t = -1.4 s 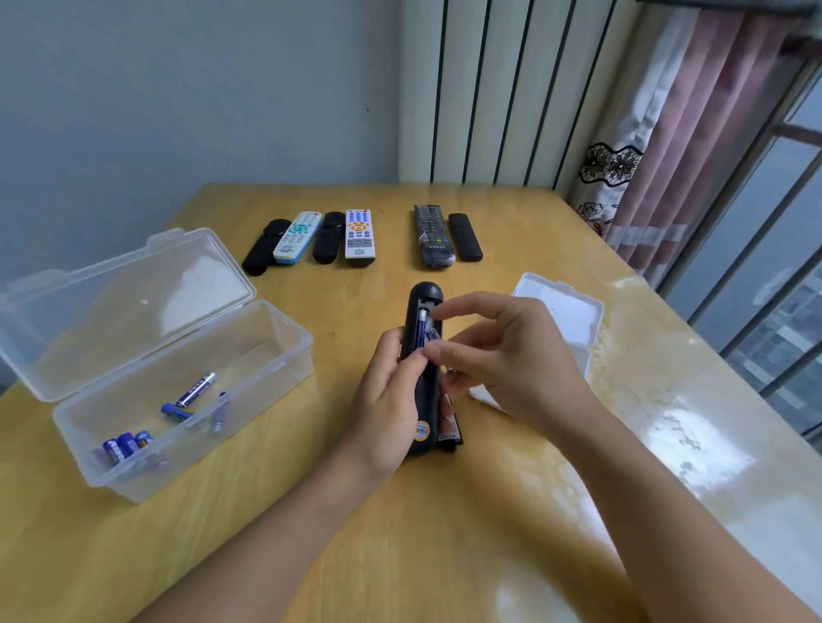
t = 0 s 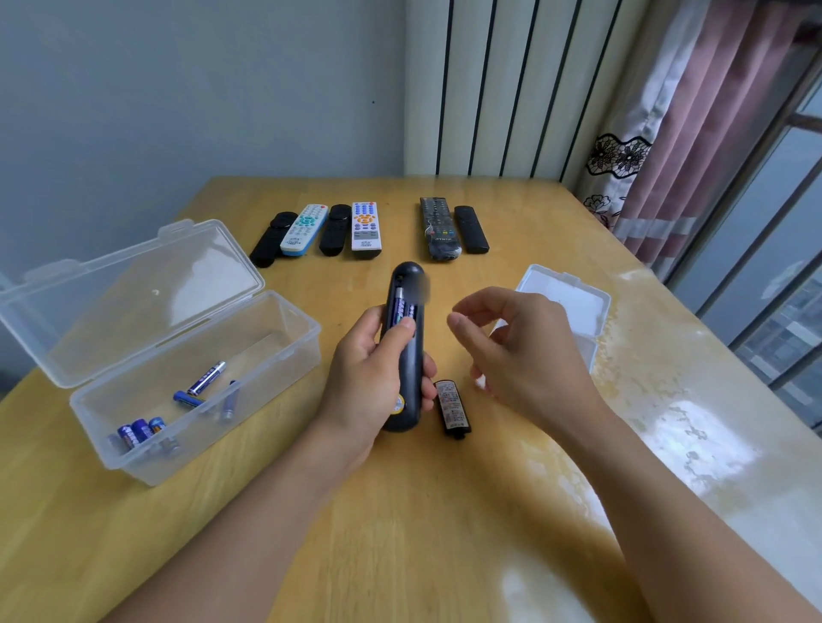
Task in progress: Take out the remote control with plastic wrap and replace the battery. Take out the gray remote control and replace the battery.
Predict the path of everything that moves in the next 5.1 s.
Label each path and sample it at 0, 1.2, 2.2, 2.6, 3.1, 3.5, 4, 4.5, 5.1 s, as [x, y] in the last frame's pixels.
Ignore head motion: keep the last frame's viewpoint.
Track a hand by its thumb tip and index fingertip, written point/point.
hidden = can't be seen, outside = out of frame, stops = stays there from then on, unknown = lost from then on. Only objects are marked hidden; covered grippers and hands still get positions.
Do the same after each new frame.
rounded remote with gray face and black back: [405, 347] [424, 350] [428, 341] [438, 370] [429, 317] [404, 203] [401, 222] stops
black battery cover with white label: [452, 407] [444, 315] [446, 321] [446, 326] [434, 327] hidden hidden hidden hidden
long remote with white face and dark gray back: [365, 229] [365, 229] [365, 229] [365, 229] [365, 229] [365, 229] [365, 229] [359, 221] [453, 315]
left hand: [410, 317]/[424, 321] [418, 323]/[434, 312] [467, 357]/[442, 301] [455, 346]/[464, 331] [407, 327]/[382, 295] [408, 331]/[416, 324] [400, 325]/[407, 333] [396, 317]/[400, 315] [384, 286]/[458, 327]
right hand: [453, 314]/[453, 318] [447, 316]/[440, 305] [455, 292]/[452, 334] [456, 294]/[460, 284] [460, 330]/[469, 303] [420, 221]/[415, 219] [403, 246]/[411, 241] [349, 246]/[368, 233] [461, 213]/[486, 242]

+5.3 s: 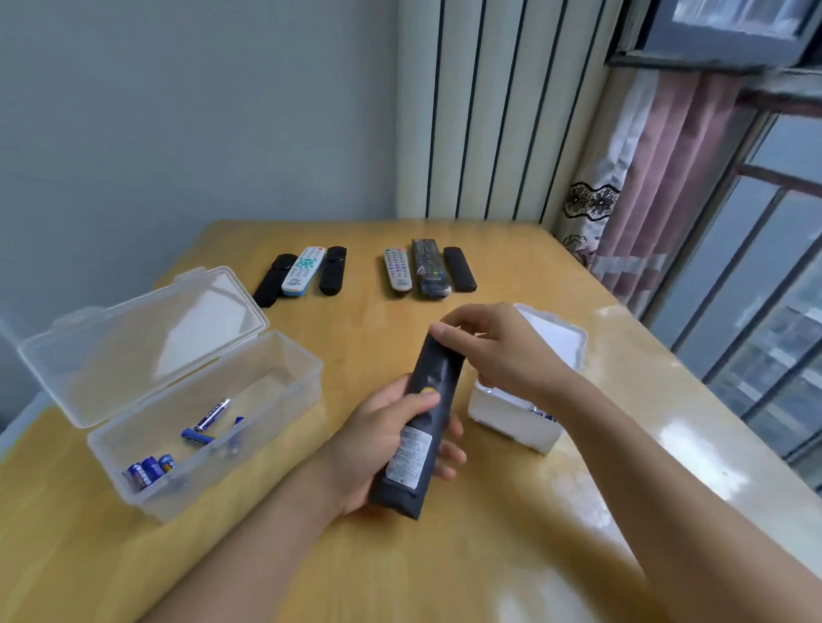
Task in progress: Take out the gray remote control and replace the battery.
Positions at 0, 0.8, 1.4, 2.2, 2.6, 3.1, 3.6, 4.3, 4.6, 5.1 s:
long remote with white face and dark gray back: [420, 420] [413, 422] [388, 408] [394, 422] [381, 421] [380, 408] [385, 417] [384, 420] [376, 419] [358, 421]
dark gray battery cover: [441, 357] [441, 350] [427, 462] stops
blue AAA battery: hidden hidden [400, 342] [417, 354] [335, 347] [238, 404] stops
blue AAA battery: hidden hidden [410, 344] hidden hidden [400, 344] [412, 357] [408, 354] [382, 359] [258, 380]
left hand: [442, 394]/[454, 390] [425, 378]/[439, 398] [395, 358]/[410, 376] [413, 368]/[415, 390] [390, 365]/[399, 390] [386, 363]/[397, 381] [384, 377]/[400, 391] [401, 366]/[401, 388] [391, 363]/[397, 384] [347, 392]/[355, 384]
right hand: [428, 329]/[442, 349] [429, 364]/[440, 334] [421, 368]/[426, 335] [421, 330]/[428, 341] [326, 323]/[335, 326] [404, 333]/[401, 303] [403, 367]/[405, 342] [399, 372]/[395, 344] [390, 362]/[379, 356] [250, 375]/[257, 351]

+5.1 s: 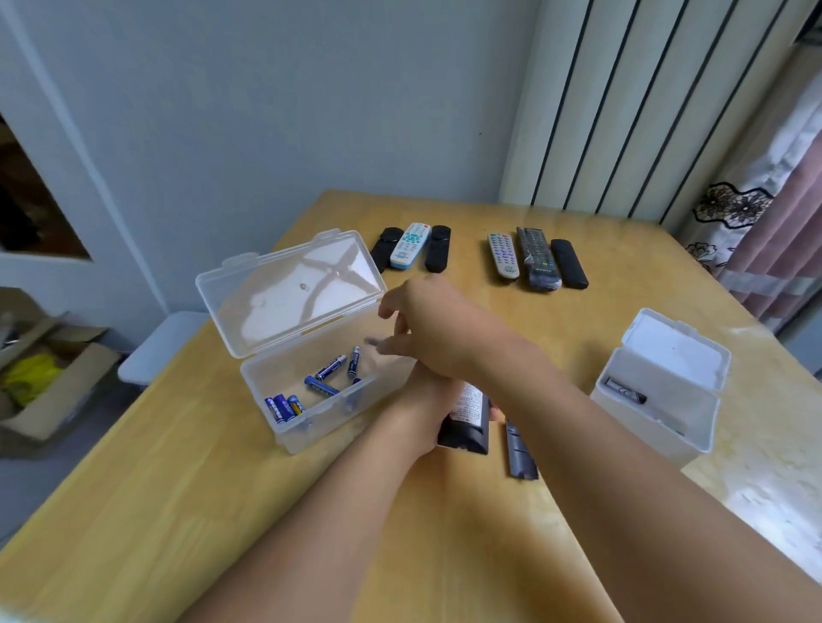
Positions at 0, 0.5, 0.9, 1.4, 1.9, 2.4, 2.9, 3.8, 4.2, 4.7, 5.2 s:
long remote with white face and dark gray back: [467, 398] [495, 390] [525, 399] [525, 400] [525, 399] [525, 401] [528, 403] [546, 406] [536, 403] [538, 402] [547, 406]
blue AAA battery: [374, 342] [389, 356] stops
dark and silver AAA battery: hidden hidden hidden hidden [633, 355] [628, 361] [635, 371] [647, 391] [651, 390] [656, 389] [662, 387]
left hand: [458, 368]/[471, 361] [504, 346]/[512, 365] [535, 360]/[546, 375] [535, 362]/[545, 376] [539, 358]/[549, 373] [541, 357]/[549, 375] [555, 366]/[555, 379] [597, 428]/[573, 379] [591, 423]/[563, 371] [596, 405]/[562, 369] [597, 441]/[575, 368]
right hand: [376, 335]/[381, 314] [652, 363]/[652, 367] [639, 395]/[630, 387] [622, 393]/[625, 397] [619, 351]/[632, 375] [615, 367]/[619, 371] [632, 390]/[618, 397] [632, 404]/[615, 382] [589, 414]/[584, 430] [583, 402]/[575, 411] [636, 378]/[619, 384]

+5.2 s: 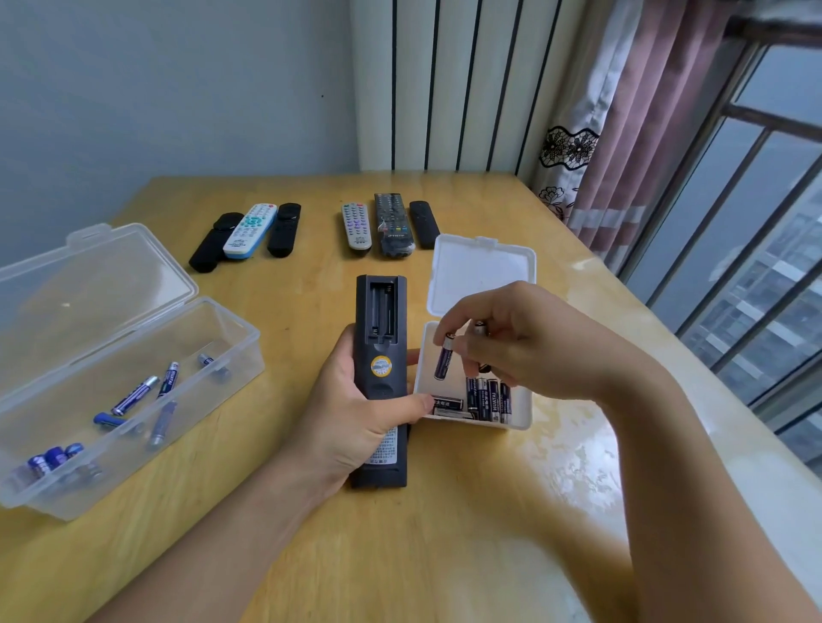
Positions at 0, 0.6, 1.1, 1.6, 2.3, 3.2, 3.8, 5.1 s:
long remote with white face and dark gray back: [381, 383] [385, 386] [397, 384] [397, 385] [381, 394] [381, 402] [364, 384] [356, 386]
small white plastic battery box: [474, 364] [476, 359] [468, 386] stops
dark and silver AAA battery: [482, 339] [468, 344] [474, 355] [480, 367] [425, 292] [425, 285] [424, 280] [375, 306]
dark and silver AAA battery: [444, 357] [438, 362] [445, 383] [460, 381] [401, 308] [391, 328] [365, 303] [363, 303]
left hand: [434, 407]/[405, 337] [436, 389]/[411, 350] [432, 373]/[418, 343] [434, 372]/[416, 344] [396, 339]/[412, 336] [389, 336]/[399, 359] [368, 318]/[383, 333] [368, 324]/[381, 332]
right hand: [459, 334]/[444, 344] [442, 360]/[443, 350] [444, 376]/[464, 390] [457, 407]/[498, 398] [404, 291]/[403, 306] [395, 305]/[394, 311] [424, 282]/[408, 261] [372, 328]/[377, 306]

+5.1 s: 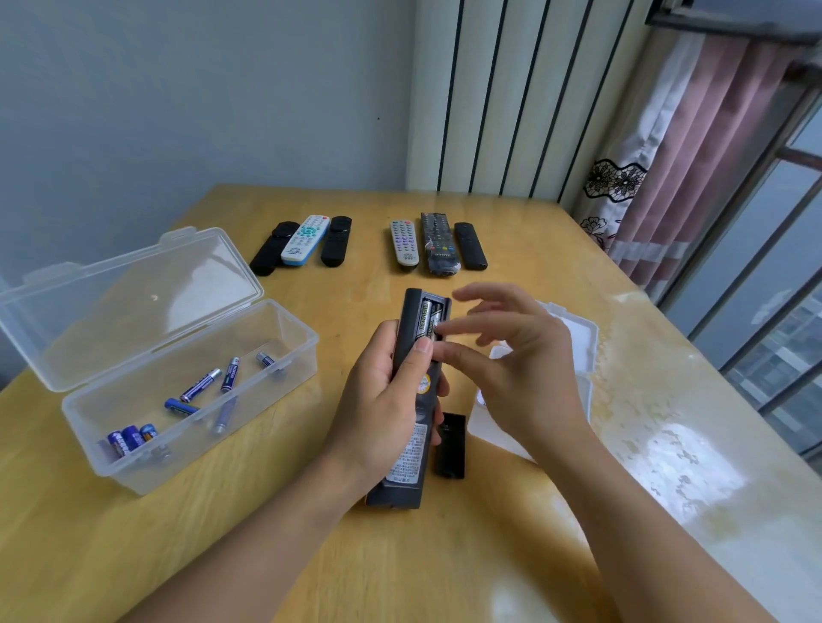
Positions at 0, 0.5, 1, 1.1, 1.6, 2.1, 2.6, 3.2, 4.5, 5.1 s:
long remote with white face and dark gray back: [411, 397] [383, 401] [390, 406] [397, 410] [404, 407] [411, 422] [390, 394] [412, 442] [433, 343] [375, 231]
dark gray battery cover: [451, 446] [451, 446] [451, 361] [467, 348] [514, 356] [492, 381] [455, 405] [475, 340] [469, 296] hidden
dark and silver AAA battery: [435, 322] [404, 328] [411, 339] [421, 340] [434, 340] [449, 359] [400, 322] [459, 381] hidden hidden
dark and silver AAA battery: [424, 319] [394, 326] [402, 337] [412, 336] [423, 336] [439, 353] [390, 321] [447, 376] hidden hidden
left hand: [427, 339]/[438, 347] [405, 342]/[409, 347] [401, 342]/[419, 364] [416, 344]/[427, 362] [408, 352]/[432, 354] [435, 363]/[450, 368] [443, 368]/[416, 336] [475, 405]/[467, 384] [407, 308]/[412, 307] [380, 328]/[376, 314]
right hand: [431, 343]/[438, 323] [433, 493]/[427, 398] [447, 377]/[432, 348] [462, 347]/[438, 343] [490, 338]/[495, 334] [481, 358]/[461, 317] [428, 387]/[435, 314] [487, 314]/[470, 301] [481, 317]/[469, 289] [387, 232]/[379, 225]

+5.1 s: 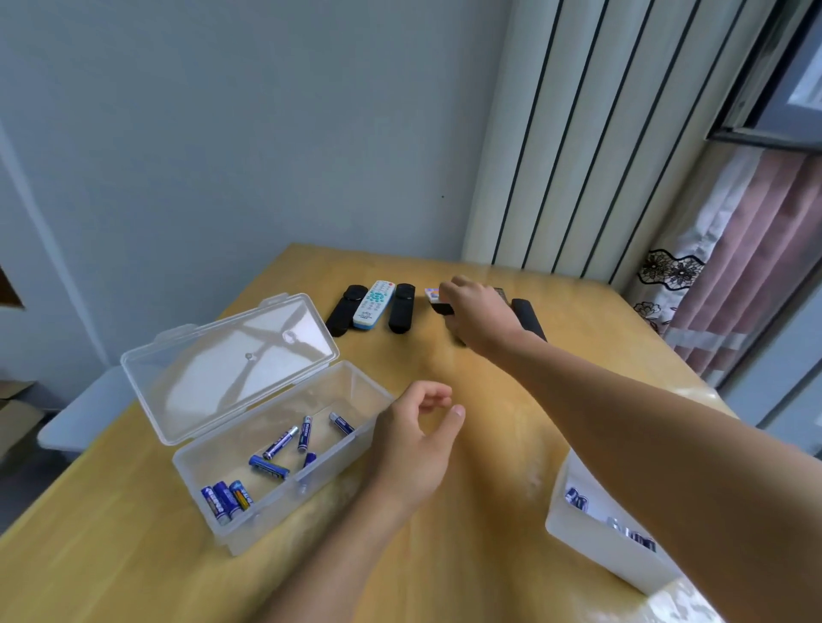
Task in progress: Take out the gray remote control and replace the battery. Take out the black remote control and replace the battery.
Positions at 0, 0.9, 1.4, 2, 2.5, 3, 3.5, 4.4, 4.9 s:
slim black remote: [402, 307] [404, 301] [443, 328] [516, 475] [526, 454] [521, 465] [461, 445] [507, 466] [505, 456]
rounded black battery cover: hidden hidden [471, 309] [532, 432] [551, 425] [538, 427] [537, 443] [529, 527] [529, 527]
left hand: [457, 407]/[453, 392] [443, 395]/[451, 394] [427, 368]/[440, 377] [517, 460]/[544, 459] [521, 468]/[533, 461] [525, 458]/[541, 464] [453, 415]/[479, 424] [515, 452]/[528, 457] [514, 442]/[514, 455]
right hand: [457, 307]/[450, 300] [387, 332]/[387, 319] [483, 307]/[476, 291] [523, 451]/[530, 394] [549, 433]/[553, 386] [526, 448]/[540, 395] [534, 439]/[550, 428] [523, 435]/[538, 416] [541, 419]/[529, 405]

